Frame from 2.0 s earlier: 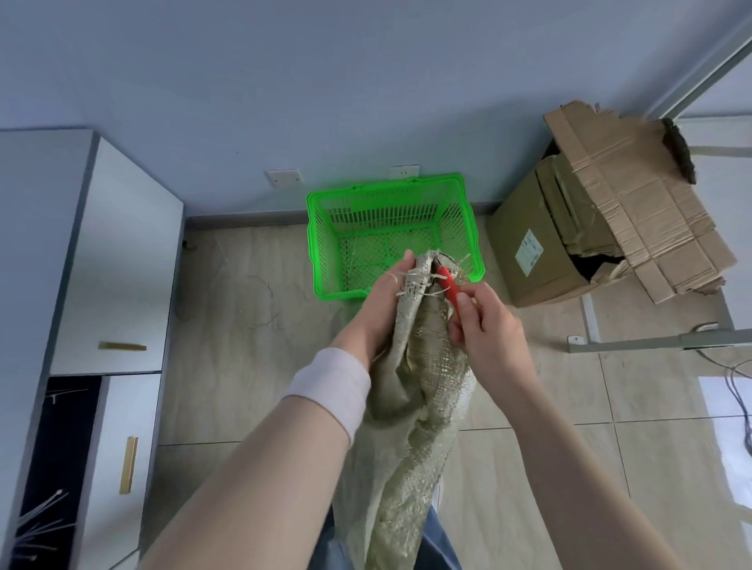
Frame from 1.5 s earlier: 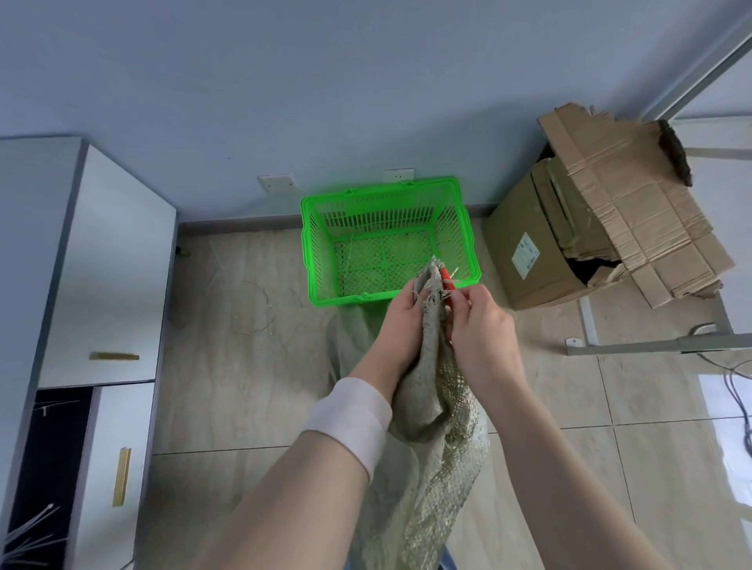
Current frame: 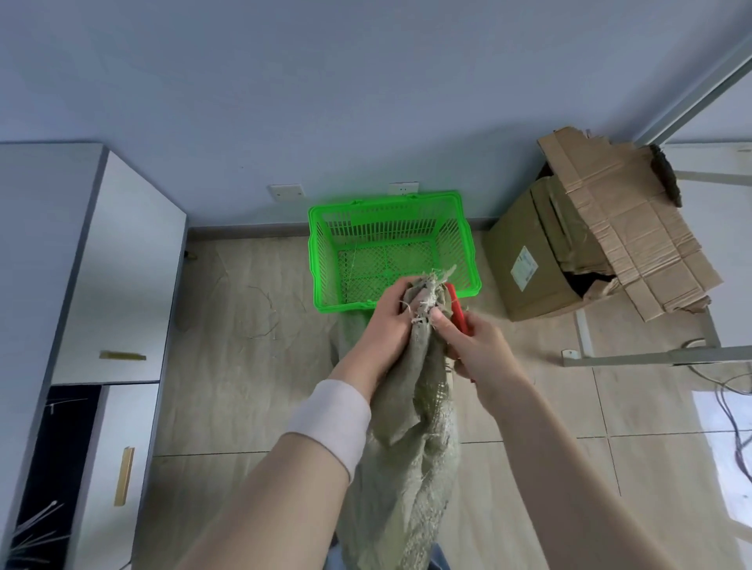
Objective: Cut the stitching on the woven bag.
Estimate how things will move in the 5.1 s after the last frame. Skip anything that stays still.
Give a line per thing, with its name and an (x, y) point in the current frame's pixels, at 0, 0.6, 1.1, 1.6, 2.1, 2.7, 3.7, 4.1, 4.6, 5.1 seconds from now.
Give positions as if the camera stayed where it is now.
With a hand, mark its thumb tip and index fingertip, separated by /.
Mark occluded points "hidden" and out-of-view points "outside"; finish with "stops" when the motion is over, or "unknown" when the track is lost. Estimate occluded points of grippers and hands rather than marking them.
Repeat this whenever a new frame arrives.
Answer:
gray-green woven bag: (409, 423) (402, 409) (421, 380) (400, 378) (415, 384) (426, 394) (426, 386) (421, 383) (419, 391) (413, 402)
red utility knife: (457, 311) (482, 291) (526, 264) (480, 356) (492, 324) (489, 329) (446, 401) (441, 380) (432, 375) (432, 399)
left hand: (430, 293)/(437, 284) (394, 292)/(371, 272) (351, 280)/(353, 272) (360, 273)/(354, 269) (398, 371)/(383, 364) (413, 363)/(386, 352) (412, 353)/(400, 351) (411, 353)/(406, 352) (417, 354)/(413, 360) (405, 362)/(402, 361)
right hand: (428, 309)/(438, 328) (446, 298)/(464, 312) (494, 273)/(505, 274) (436, 358)/(451, 367) (449, 320)/(457, 343) (477, 350)/(484, 370) (461, 411)/(450, 398) (452, 392)/(448, 380) (444, 385)/(437, 378) (446, 411)/(437, 403)

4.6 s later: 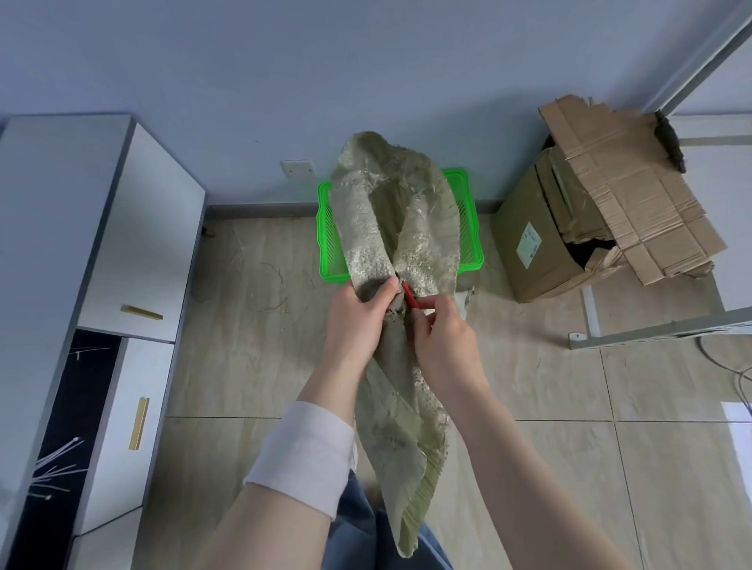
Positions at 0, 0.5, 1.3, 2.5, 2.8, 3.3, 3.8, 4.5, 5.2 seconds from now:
gray-green woven bag: (397, 311) (391, 320) (392, 313) (414, 293) (419, 292) (418, 290) (400, 293) (399, 302) (387, 305)
red utility knife: (410, 297) (409, 319) (407, 296) (419, 249) (427, 245) (492, 269) (466, 243) (476, 254) (450, 312)
left hand: (395, 275)/(394, 286) (384, 281)/(383, 284) (383, 276)/(389, 295) (401, 239)/(412, 255) (404, 245)/(417, 267) (382, 227)/(393, 239) (369, 236)/(366, 237) (305, 282)/(308, 272) (409, 330)/(395, 328)
right hand: (420, 304)/(416, 303) (421, 328)/(415, 325) (414, 305)/(410, 301) (422, 252)/(423, 257) (434, 244)/(434, 248) (468, 264)/(476, 294) (436, 255)/(439, 266) (445, 260)/(455, 275) (415, 323)/(422, 337)

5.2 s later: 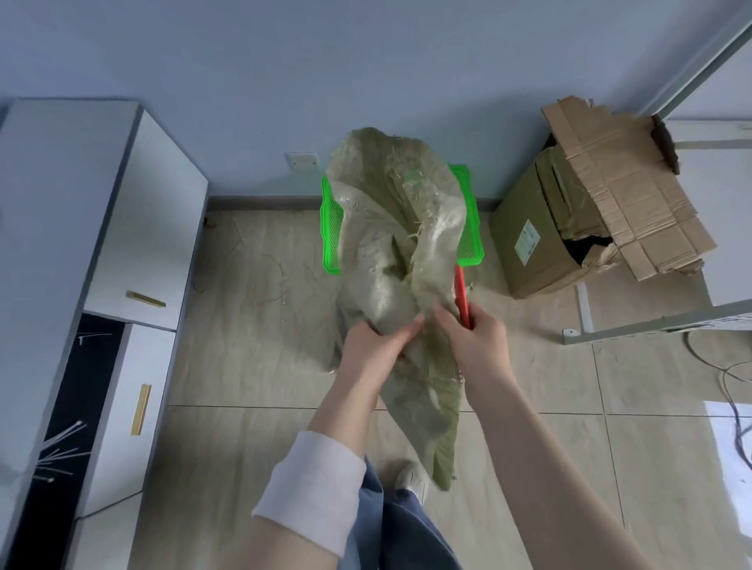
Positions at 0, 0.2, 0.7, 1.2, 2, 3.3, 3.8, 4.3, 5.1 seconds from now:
gray-green woven bag: (402, 288) (429, 294) (426, 290) (423, 289) (420, 279) (414, 275) (414, 270) (413, 271) (412, 264)
red utility knife: (462, 296) (494, 265) (482, 262) (482, 257) (431, 320) (437, 315) (430, 309) (428, 305) (421, 292)
left hand: (423, 312)/(409, 310) (395, 307)/(398, 311) (409, 275)/(397, 280) (417, 269)/(411, 279) (401, 256)/(397, 267) (399, 241)/(402, 274) (404, 232)/(401, 250) (404, 240)/(401, 249) (404, 248)/(405, 266)
right hand: (428, 305)/(434, 320) (462, 276)/(461, 288) (466, 266)/(477, 290) (449, 258)/(464, 275) (429, 328)/(424, 318) (439, 322)/(432, 311) (433, 316)/(425, 310) (431, 308)/(426, 304) (425, 295)/(423, 293)

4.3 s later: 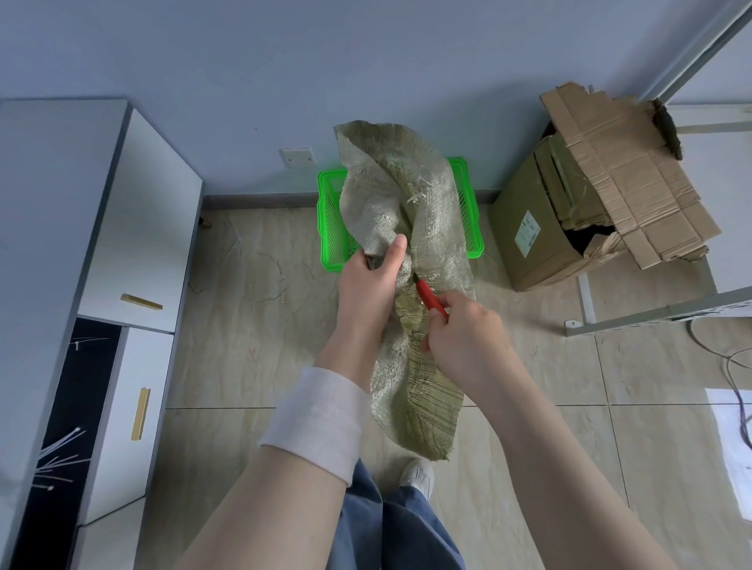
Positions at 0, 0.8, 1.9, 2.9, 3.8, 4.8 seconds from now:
gray-green woven bag: (414, 264) (413, 258) (446, 241) (431, 234) (439, 326) (395, 288)
red utility knife: (430, 300) (423, 286) (427, 247) (420, 240) (503, 80) (500, 259)
left hand: (404, 232)/(401, 243) (404, 241)/(406, 260) (398, 230)/(411, 247) (391, 229)/(401, 243) (394, 286)/(404, 293) (321, 276)/(334, 303)
right hand: (434, 302)/(428, 298) (427, 289)/(425, 287) (432, 250)/(427, 253) (428, 239)/(422, 248) (503, 89)/(494, 99) (477, 274)/(475, 286)

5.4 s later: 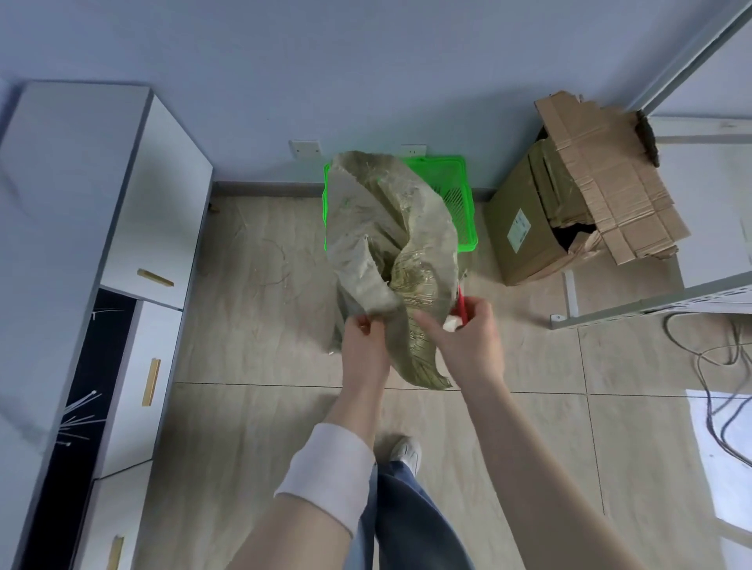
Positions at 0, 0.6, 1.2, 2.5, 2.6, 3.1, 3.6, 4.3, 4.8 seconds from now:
red utility knife: (462, 306) (463, 278) (461, 294) (424, 319) stops
left hand: (372, 315)/(375, 314) (409, 340)/(403, 335) (405, 318)/(395, 310) (379, 288)/(399, 293) (382, 292)/(400, 295) (388, 298)/(407, 298) (386, 295)/(400, 293) (390, 293)/(402, 292) (383, 292)/(396, 292)
right hand: (417, 307)/(453, 302) (435, 275)/(447, 283) (422, 294)/(446, 308) (429, 323)/(425, 322) (425, 322)/(425, 318) (428, 318)/(430, 315) (434, 319)/(439, 319) (437, 315)/(442, 312) (437, 315)/(436, 313)

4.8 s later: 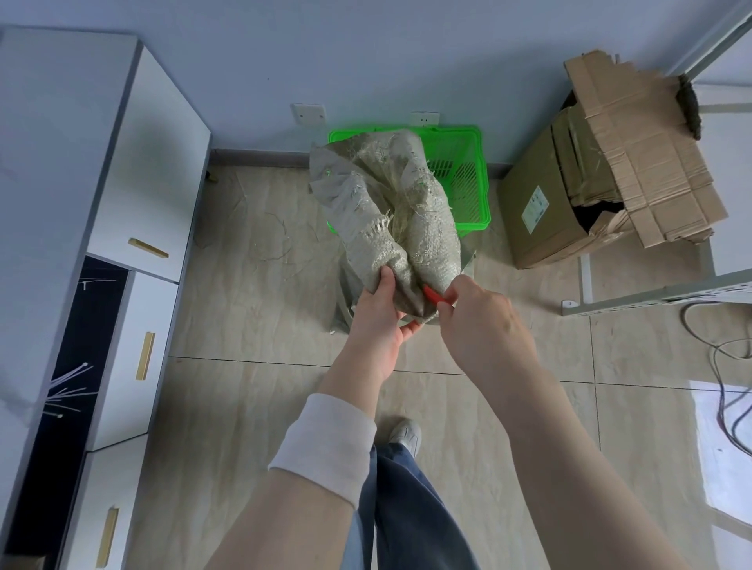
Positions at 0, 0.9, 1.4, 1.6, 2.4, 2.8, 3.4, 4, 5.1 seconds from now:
gray-green woven bag: (394, 221) (394, 218) (404, 214) (404, 205) (398, 190) (401, 192) (395, 190) (402, 210) (418, 225)
red utility knife: (435, 296) (431, 284) (438, 263) (436, 257) (435, 219) (437, 221) (434, 218) (528, 287) (504, 229)
left hand: (388, 266)/(403, 268) (381, 263)/(394, 262) (398, 249)/(403, 254) (401, 223)/(396, 231) (403, 203)/(408, 202) (404, 211)/(410, 212) (399, 202)/(404, 211) (387, 206)/(395, 213) (413, 245)/(414, 246)
right hand: (449, 293)/(448, 291) (434, 292)/(436, 290) (442, 272)/(443, 267) (441, 266)/(441, 262) (444, 219)/(440, 226) (447, 222)/(440, 231) (447, 221)/(439, 229) (534, 280)/(510, 292) (475, 228)/(473, 251)

